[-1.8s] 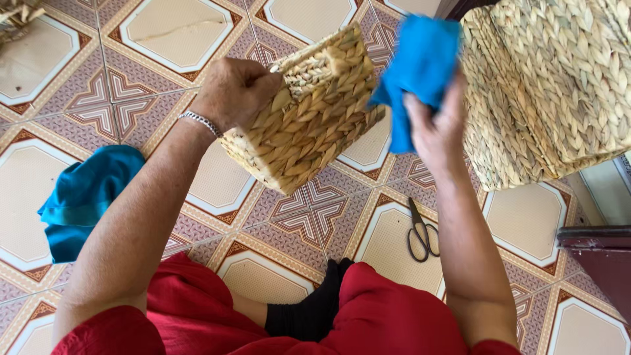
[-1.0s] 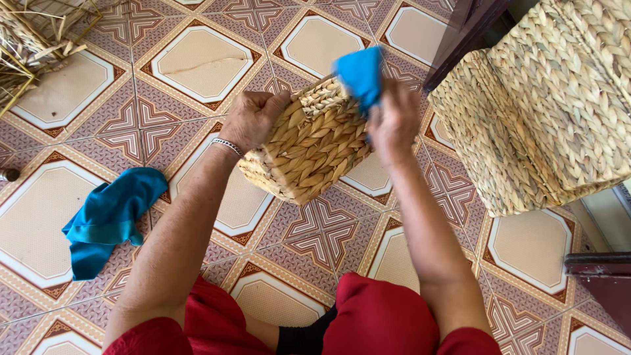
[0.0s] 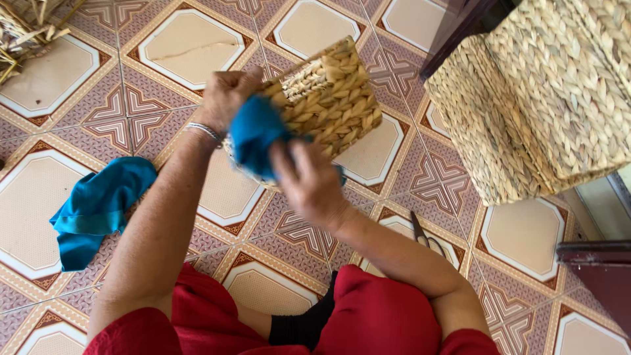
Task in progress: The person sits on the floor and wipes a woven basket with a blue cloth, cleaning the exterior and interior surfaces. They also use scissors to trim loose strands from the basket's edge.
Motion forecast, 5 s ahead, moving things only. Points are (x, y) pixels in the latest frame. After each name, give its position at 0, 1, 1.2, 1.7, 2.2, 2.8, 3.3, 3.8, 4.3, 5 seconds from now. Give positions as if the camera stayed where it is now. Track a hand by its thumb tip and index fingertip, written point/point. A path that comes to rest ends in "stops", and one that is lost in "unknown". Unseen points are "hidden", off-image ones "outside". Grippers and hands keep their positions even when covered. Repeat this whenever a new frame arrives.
small rectangular woven basket: (310, 106) (311, 112) (299, 119) (275, 139) (273, 116) (280, 123) (269, 119) (265, 113) stops
folded blue cloth: (262, 138) (257, 190) (334, 108) (368, 121) (379, 118) (344, 204) stops
dark metal scissors: (422, 237) (422, 237) (422, 237) (422, 237) (422, 237) (422, 237) (424, 238) (374, 137) (278, 131) (271, 136)
left hand: (262, 72)/(263, 93) (272, 80)/(265, 102) (271, 83)/(266, 102) (233, 84)/(227, 101) (249, 110)/(247, 100) (291, 136)/(288, 137) (241, 106)/(230, 105) (241, 103)/(231, 97) (242, 107)/(231, 100) (101, 75)/(110, 68)
right hand: (291, 157)/(287, 136) (288, 184)/(273, 172) (350, 123)/(352, 103) (372, 132)/(374, 124) (379, 129)/(378, 120) (388, 212)/(394, 208) (421, 247)/(434, 242) (370, 157)/(376, 121) (303, 149)/(293, 109) (301, 147)/(291, 113)

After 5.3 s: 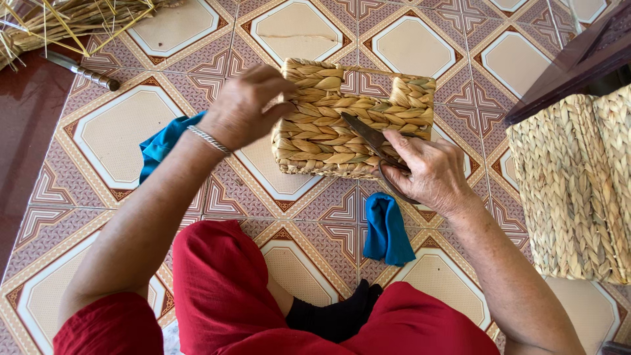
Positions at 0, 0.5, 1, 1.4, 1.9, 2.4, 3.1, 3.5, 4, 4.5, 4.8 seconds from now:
small rectangular woven basket: (353, 120) (351, 121) (352, 123) (352, 122) (354, 124) (351, 120) (356, 119) (387, 118) (392, 132) (331, 144) (331, 152)
dark metal scissors: (380, 148) (366, 148) (332, 135) (328, 138) (327, 136) (345, 133) (447, 127) (489, 153) (509, 182) (420, 176) (405, 193)
left hand: (287, 101)/(284, 93) (288, 93)/(286, 92) (284, 104)/(284, 94) (285, 103)/(287, 97) (284, 102)/(291, 96) (271, 127)/(261, 93) (301, 170)/(278, 108) (315, 157)/(296, 113) (303, 154)/(302, 152) (266, 193)/(250, 181) (282, 206)/(247, 183)
right hand: (383, 167)/(385, 131) (369, 164)/(371, 126) (338, 155)/(334, 111) (334, 157)/(331, 115) (330, 157)/(328, 112) (349, 151)/(347, 112) (429, 131)/(450, 114) (476, 149)/(487, 141) (495, 178)/(501, 173) (417, 165)/(413, 163) (412, 176)/(410, 177)

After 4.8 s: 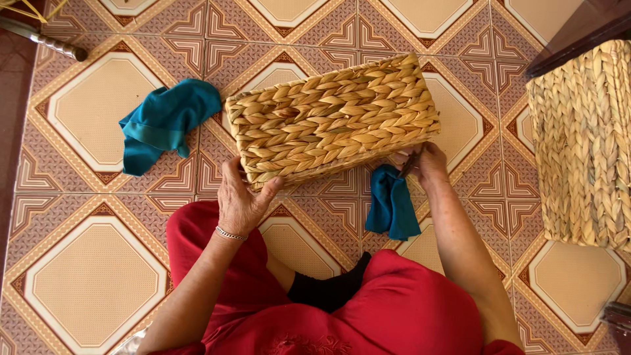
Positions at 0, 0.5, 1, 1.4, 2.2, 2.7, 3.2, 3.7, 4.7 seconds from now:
small rectangular woven basket: (331, 120) (327, 126) (327, 119) (321, 127) (323, 128) (308, 131) (314, 128) (319, 134) (337, 121)
folded blue cloth: (391, 204) (391, 204) (376, 199) (384, 135) (123, 170) (296, 96) (299, 88) (313, 101) (241, 163)
dark metal scissors: (410, 162) (443, 187) (436, 193) stops
left hand: (279, 180)/(242, 157) (268, 192)/(237, 158) (258, 200)/(232, 158) (279, 198)/(229, 150) (275, 200)/(237, 156) (227, 164)/(224, 152) (248, 145)/(243, 147) (253, 181)/(222, 134) (278, 194)/(267, 167)
right hand: (418, 143)/(416, 144) (442, 191)/(450, 181) (387, 217)/(400, 192) (438, 158)/(459, 126) (301, 154)/(284, 133) (375, 113)/(390, 89) (369, 115)/(383, 88) (365, 114)/(386, 88) (272, 163)/(267, 161)

